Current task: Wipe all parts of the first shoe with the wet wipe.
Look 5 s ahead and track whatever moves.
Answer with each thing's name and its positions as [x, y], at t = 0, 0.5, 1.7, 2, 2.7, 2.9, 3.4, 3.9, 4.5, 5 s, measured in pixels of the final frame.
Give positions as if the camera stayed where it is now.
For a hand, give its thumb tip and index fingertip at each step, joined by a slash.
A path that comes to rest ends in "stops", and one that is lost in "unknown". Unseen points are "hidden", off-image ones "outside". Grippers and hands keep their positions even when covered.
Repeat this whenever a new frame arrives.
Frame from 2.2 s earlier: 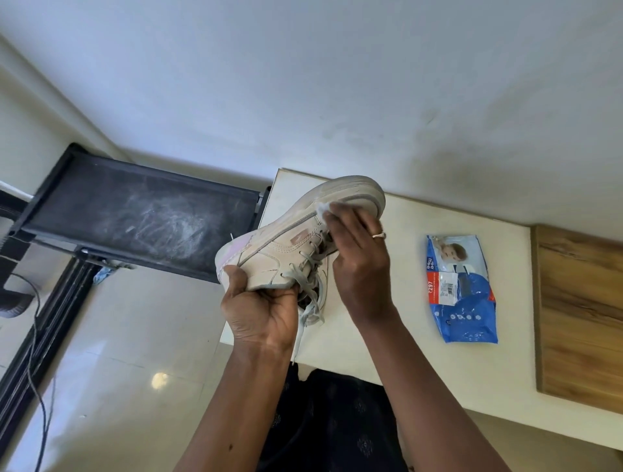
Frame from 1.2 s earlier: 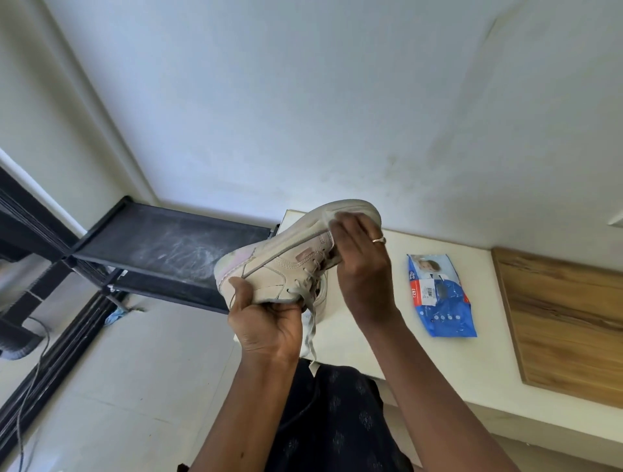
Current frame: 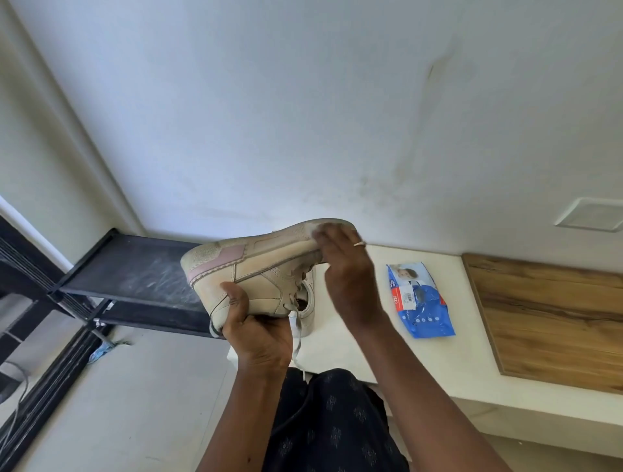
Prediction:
beige sneaker with pink trim: [265, 268] [270, 241] [273, 249] [268, 250] [269, 255] [270, 259] [287, 258] [279, 262] [292, 274] [302, 288]
crumpled white wet wipe: [316, 232] [296, 209] [302, 225] [279, 244] [292, 227] [325, 219] [362, 228] [363, 234] [322, 233] [327, 240]
left hand: [234, 274]/[250, 252] [249, 231]/[257, 220] [227, 257]/[251, 231] [228, 247]/[250, 228] [266, 270]/[259, 236] [258, 276]/[249, 246] [246, 281]/[261, 265] [295, 267]/[296, 266] [305, 283]/[318, 286] [306, 294]/[327, 299]
right hand: [339, 252]/[318, 226] [320, 240]/[298, 211] [333, 243]/[310, 217] [304, 256]/[289, 242] [314, 247]/[298, 227] [351, 246]/[331, 217] [350, 234]/[355, 215] [353, 239]/[359, 218] [333, 249]/[322, 232] [340, 256]/[328, 238]

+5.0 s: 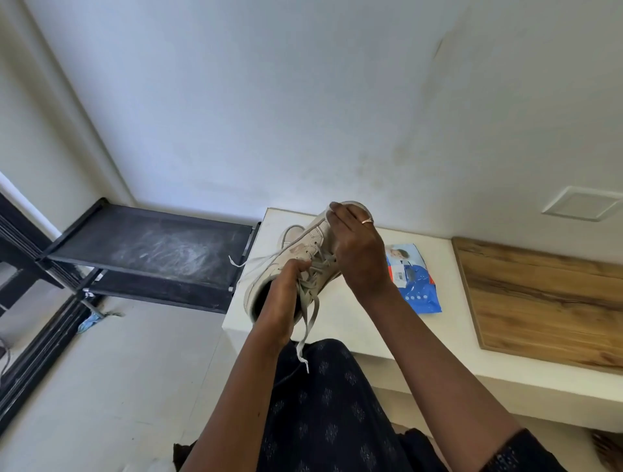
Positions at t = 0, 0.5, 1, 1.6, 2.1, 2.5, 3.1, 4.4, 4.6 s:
beige sneaker with pink trim: [304, 257] [309, 255] [311, 263] [311, 273] [298, 280] [296, 281] [292, 280] [290, 275] [303, 269]
crumpled white wet wipe: [329, 211] [335, 226] [332, 227] [328, 238] [321, 240] [348, 224] [344, 219] [319, 224] [344, 210]
left hand: [307, 263]/[328, 268] [306, 261]/[327, 261] [311, 271]/[330, 277] [316, 277]/[336, 288] [320, 282]/[331, 291] [335, 294]/[333, 311] [331, 292]/[336, 297] [316, 292]/[312, 303] [316, 286]/[316, 294]
right hand: [341, 227]/[330, 210] [350, 233]/[341, 225] [348, 241]/[337, 225] [336, 258]/[328, 243] [337, 261]/[321, 246] [363, 244]/[346, 226] [357, 241]/[340, 222] [334, 241]/[324, 224] [360, 230]/[348, 207]

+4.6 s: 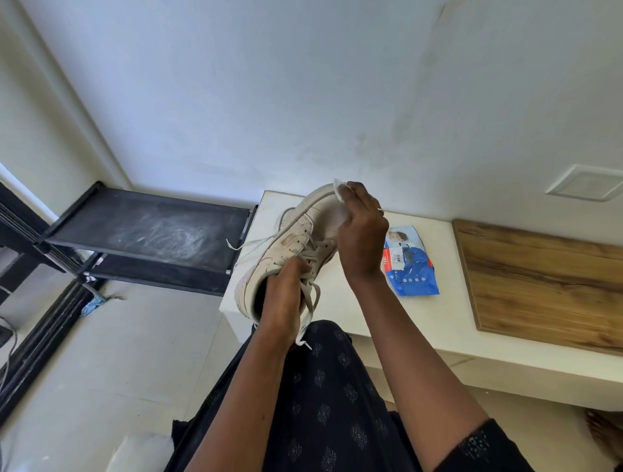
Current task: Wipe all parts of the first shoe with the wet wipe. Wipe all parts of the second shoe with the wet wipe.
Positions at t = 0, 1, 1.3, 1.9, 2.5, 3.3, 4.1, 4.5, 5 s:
beige sneaker with pink trim: [295, 249] [350, 243] [360, 250] [368, 245] [363, 238] [364, 238] [357, 237] stops
beige sneaker with pink trim: [286, 218] [286, 218] [286, 218] [286, 218] [286, 218] [286, 218] [310, 224] stops
crumpled white wet wipe: [338, 189] [364, 228] [368, 200] [385, 241] [373, 248] [381, 238] [321, 240] [310, 244] [313, 241]
left hand: [308, 267]/[308, 274] [333, 255]/[356, 241] [338, 262]/[362, 254] [349, 247]/[367, 241] [354, 236]/[366, 236] [363, 231]/[364, 236] [292, 242]/[297, 237] [293, 246]/[293, 236] [309, 237]/[307, 238]
right hand: [354, 210]/[342, 186] [376, 241]/[364, 224] [382, 208]/[369, 194] [384, 251]/[388, 232] [371, 256]/[372, 244] [378, 245]/[384, 231] [319, 249]/[320, 233] [310, 254]/[310, 236] [314, 248]/[315, 235]

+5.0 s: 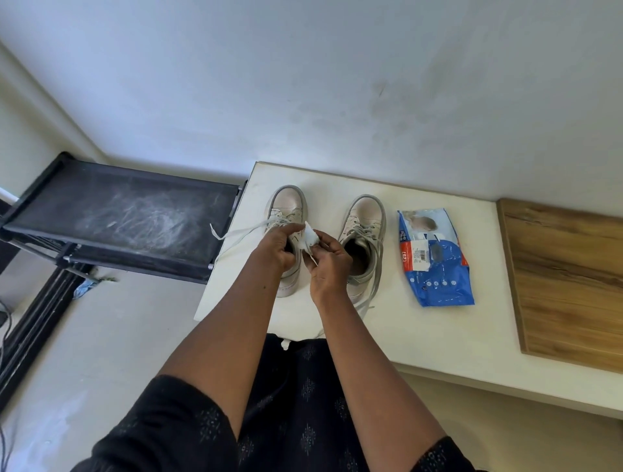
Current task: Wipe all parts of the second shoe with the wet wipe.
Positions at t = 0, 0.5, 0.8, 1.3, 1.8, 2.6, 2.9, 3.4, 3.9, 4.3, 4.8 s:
beige sneaker with pink trim: [285, 234] [291, 245] [295, 242] [300, 253] [293, 258] [279, 274] [281, 273] [299, 283] [300, 276] [302, 275] [304, 279]
crumpled white wet wipe: [308, 238] [317, 243] [296, 251] [253, 288] [252, 281] [269, 285] [276, 270] [300, 248] [294, 260] [298, 256] [304, 242]
left hand: [305, 229]/[303, 231] [276, 232]/[299, 241] [251, 235]/[299, 246] [226, 246]/[307, 263] [216, 251]/[299, 268] [198, 262]/[286, 280] [201, 258]/[285, 273] [222, 262]/[299, 278] [224, 256]/[300, 276] [222, 257]/[297, 272] [220, 254]/[302, 270]
right hand: [309, 248]/[310, 232] [319, 254]/[317, 243] [293, 260]/[295, 243] [269, 313]/[256, 285] [262, 310]/[250, 282] [286, 301]/[257, 280] [298, 287]/[280, 267] [321, 278]/[305, 258] [302, 276]/[297, 259] [315, 287]/[299, 270] [318, 265]/[312, 245]

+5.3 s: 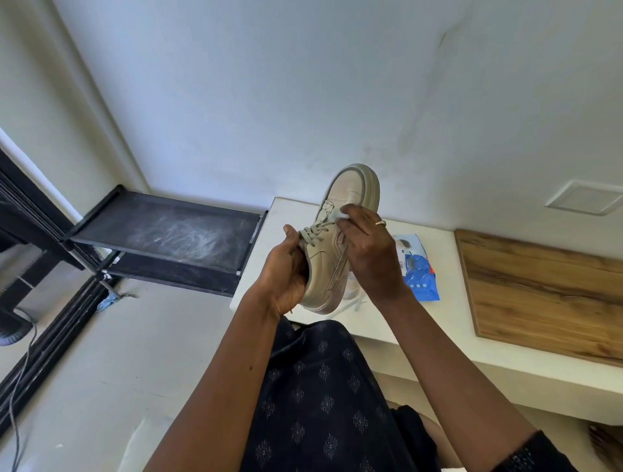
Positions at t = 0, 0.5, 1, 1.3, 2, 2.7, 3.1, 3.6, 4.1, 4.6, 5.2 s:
crumpled white wet wipe: [338, 215] [322, 230] [336, 218] [314, 247] [318, 254] [304, 262] [307, 267] [317, 253] [318, 248] [341, 234] [342, 247]
left hand: [290, 226]/[331, 235] [289, 227]/[330, 235] [291, 226]/[330, 233] [284, 221]/[327, 231] [283, 229]/[327, 239] [282, 222]/[331, 235] [276, 218]/[335, 234] [270, 213]/[332, 231] [278, 220]/[332, 235] stops
right hand: [344, 226]/[341, 214] [340, 238]/[329, 227] [343, 231]/[335, 222] [326, 256]/[318, 247] [326, 263]/[315, 253] [317, 263]/[307, 254] [323, 269]/[309, 256] [330, 258]/[322, 243] [324, 253]/[319, 235] [352, 236]/[343, 230] [349, 265]/[343, 244]

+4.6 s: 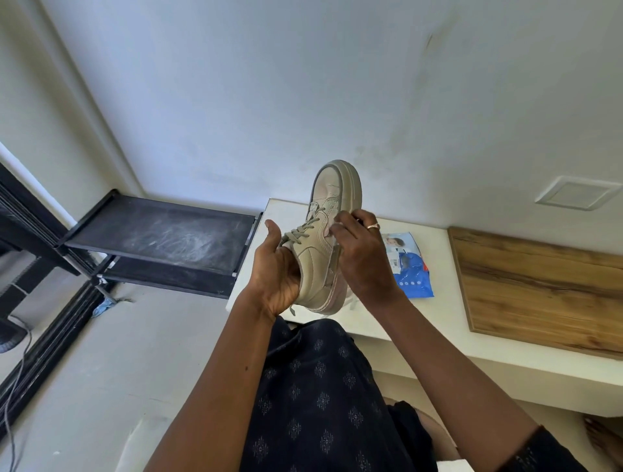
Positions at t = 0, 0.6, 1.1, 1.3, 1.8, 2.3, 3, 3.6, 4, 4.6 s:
beige sneaker with pink trim: [324, 236] [327, 243] [327, 246] [326, 243] [330, 243] [330, 241] [331, 245] [334, 245] [336, 243] [336, 240]
crumpled white wet wipe: [333, 232] [335, 245] [342, 216] [331, 239] [342, 217] [314, 237] [325, 233] [330, 232] [341, 217] [336, 218]
left hand: [272, 218]/[327, 232] [274, 222]/[332, 239] [281, 221]/[335, 242] [277, 218]/[331, 237] [283, 217]/[336, 239] [282, 219]/[333, 240] [283, 219]/[335, 239] [287, 220]/[339, 240] [289, 217]/[342, 238] [288, 216]/[344, 238]
right hand: [344, 233]/[335, 228] [342, 262]/[335, 242] [349, 224]/[345, 214] [338, 238]/[336, 230] [352, 221]/[346, 208] [323, 250]/[316, 235] [338, 245]/[328, 231] [341, 241]/[330, 233] [351, 225]/[342, 223] [344, 227]/[338, 223]

